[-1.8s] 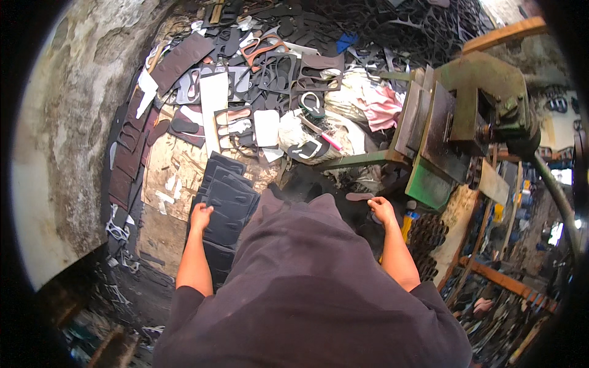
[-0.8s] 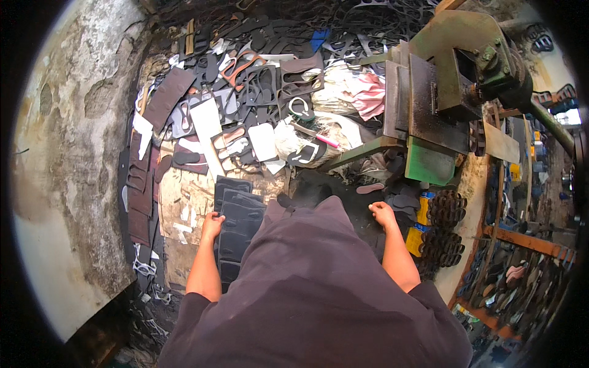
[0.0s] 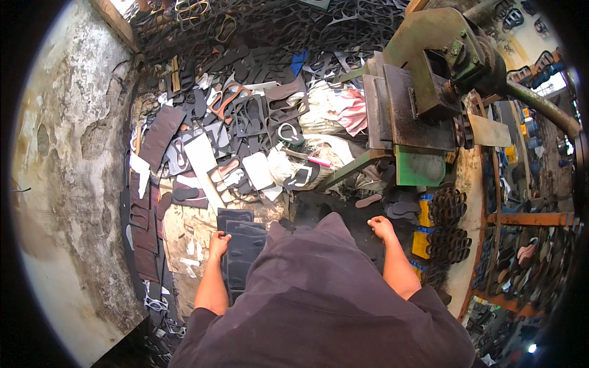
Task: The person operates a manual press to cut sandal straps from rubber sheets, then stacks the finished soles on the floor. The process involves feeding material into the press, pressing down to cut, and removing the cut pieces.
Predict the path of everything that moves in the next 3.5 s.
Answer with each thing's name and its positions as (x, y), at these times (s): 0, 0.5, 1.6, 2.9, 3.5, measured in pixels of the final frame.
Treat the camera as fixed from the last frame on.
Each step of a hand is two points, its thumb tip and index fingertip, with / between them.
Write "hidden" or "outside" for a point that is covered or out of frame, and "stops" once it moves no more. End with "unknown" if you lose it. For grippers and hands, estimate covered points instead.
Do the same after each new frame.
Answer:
left hand: (230, 236)/(223, 233) (231, 229)/(223, 226) (234, 236)/(224, 233) (249, 261)/(240, 258) (326, 171)/(321, 161)
right hand: (368, 222)/(371, 221) (368, 227)/(371, 228) (369, 225)/(372, 225) (395, 221)/(398, 218) (400, 274)/(396, 278)

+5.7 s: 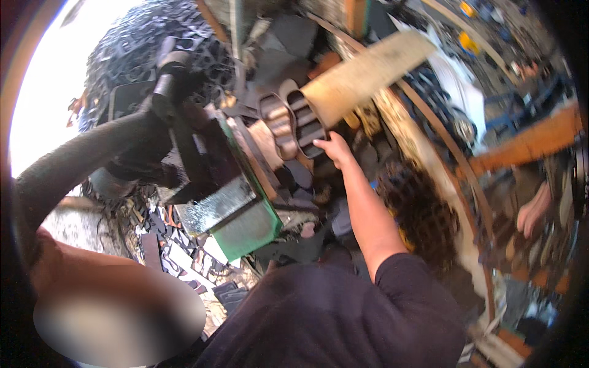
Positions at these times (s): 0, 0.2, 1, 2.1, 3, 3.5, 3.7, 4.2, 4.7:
metal sole-shaped cutting die: (306, 122) (341, 158) (367, 261) (259, 338) (205, 310) (213, 318) (211, 317) (203, 302) (225, 304)
single dark rubber sole: hidden hidden hidden (290, 317) (343, 311) (337, 289) (335, 276) (342, 280) (369, 299)
right hand: (314, 142)/(322, 135) (352, 174)/(360, 166) (364, 251)/(372, 239) (293, 314)/(288, 308) (356, 320)/(358, 314) (354, 309)/(357, 300) (353, 299)/(355, 289) (353, 298)/(358, 289) (354, 310)/(359, 308)

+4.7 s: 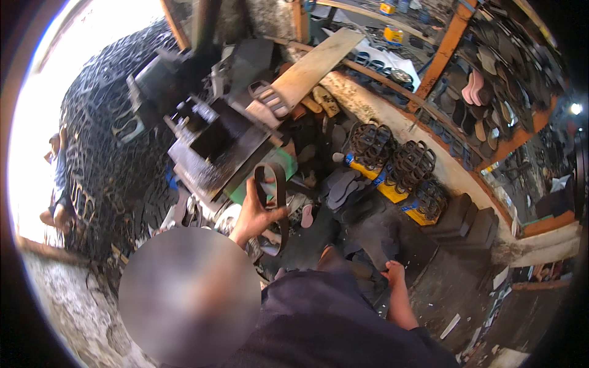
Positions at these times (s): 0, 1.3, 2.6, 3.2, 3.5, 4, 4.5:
metal sole-shaped cutting die: (271, 207) (263, 91) (294, 95) stops
left hand: (288, 209)/(267, 178) (286, 92)/(266, 83) (332, 249)/(333, 240) (353, 251)/(355, 241) (353, 243)/(354, 233) (341, 235)/(343, 225) (345, 260)/(347, 251)
right hand: (382, 262)/(385, 261) (389, 250)/(392, 249) (355, 318)/(357, 318) (319, 354)/(316, 353) (285, 330)/(284, 330) (309, 345)/(307, 345) (303, 326)/(300, 328)

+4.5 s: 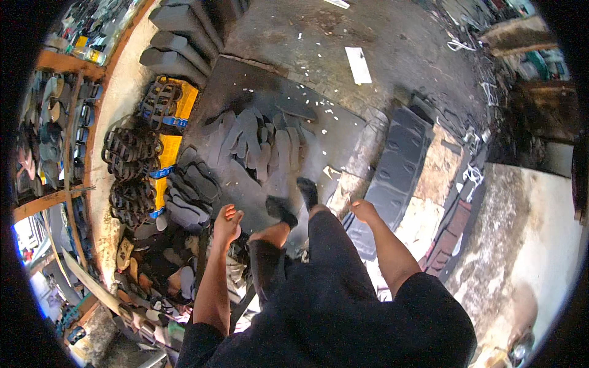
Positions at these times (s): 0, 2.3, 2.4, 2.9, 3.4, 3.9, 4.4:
stack of dark rubber soles: (286, 152) (276, 128) (276, 128) (278, 127) (285, 123) stops
left hand: (241, 212)/(233, 206) (282, 135)/(263, 136) (282, 135)/(265, 135) (278, 129)/(272, 131) (289, 130)/(276, 129) (288, 130)/(281, 132) (297, 141)/(281, 130)
right hand: (349, 210)/(353, 209) (299, 133)/(306, 123) (304, 143)/(307, 132) (296, 129)/(304, 120) (290, 135)/(294, 126) (289, 131)/(293, 124) (312, 133)/(318, 126)

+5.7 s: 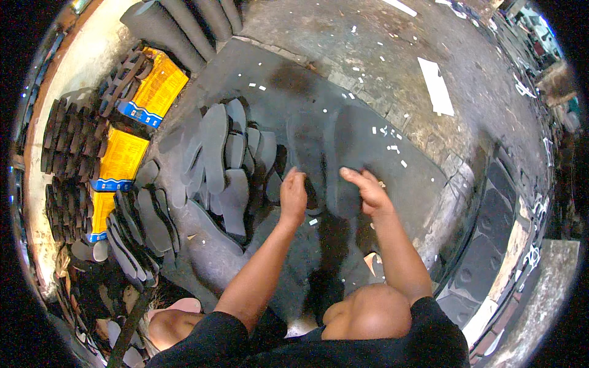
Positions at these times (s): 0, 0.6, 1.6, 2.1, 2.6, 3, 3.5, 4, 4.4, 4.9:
stack of dark rubber soles: (306, 155) (316, 169) (336, 164) (364, 165) stops
stack of dark rubber soles: hidden hidden hidden (212, 139) (266, 182) (255, 188) (284, 170) (290, 159) (265, 177) (254, 164)
left hand: (303, 173)/(301, 163) (317, 165)/(311, 165) (298, 197)/(269, 159) (226, 170)/(197, 158) (237, 219)/(208, 229) (225, 231)/(206, 236) (249, 184)/(231, 172) (225, 167)/(212, 161) (241, 173)/(229, 167) (242, 157)/(236, 170)
right hand: (341, 169)/(342, 163) (309, 187)/(312, 174) (341, 195)/(361, 160) (367, 168)/(391, 152) (270, 204)/(271, 199) (261, 198)/(263, 185) (287, 183)/(297, 163) (279, 170)/(297, 157) (257, 187)/(268, 170) (247, 173)/(281, 142)

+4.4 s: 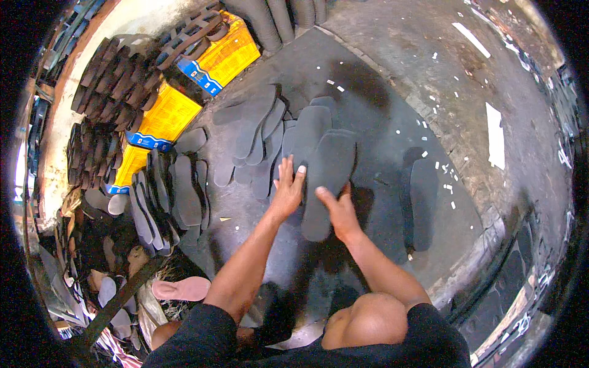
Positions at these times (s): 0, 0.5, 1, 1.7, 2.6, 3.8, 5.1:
stack of dark rubber soles: (329, 181) (320, 164) (313, 174) (340, 225) (340, 242) (328, 241) (438, 197)
left hand: (306, 170)/(290, 158) (313, 156)/(296, 164) (306, 173)/(319, 178) (335, 272)/(316, 190) (337, 270)/(341, 226) (312, 221)/(309, 206) (278, 138)/(250, 110)
right hand: (320, 190)/(332, 174) (311, 171)/(351, 150) (305, 203)/(336, 166) (344, 275)/(380, 206) (336, 266)/(354, 223) (339, 264)/(356, 223) (356, 191)/(372, 160)

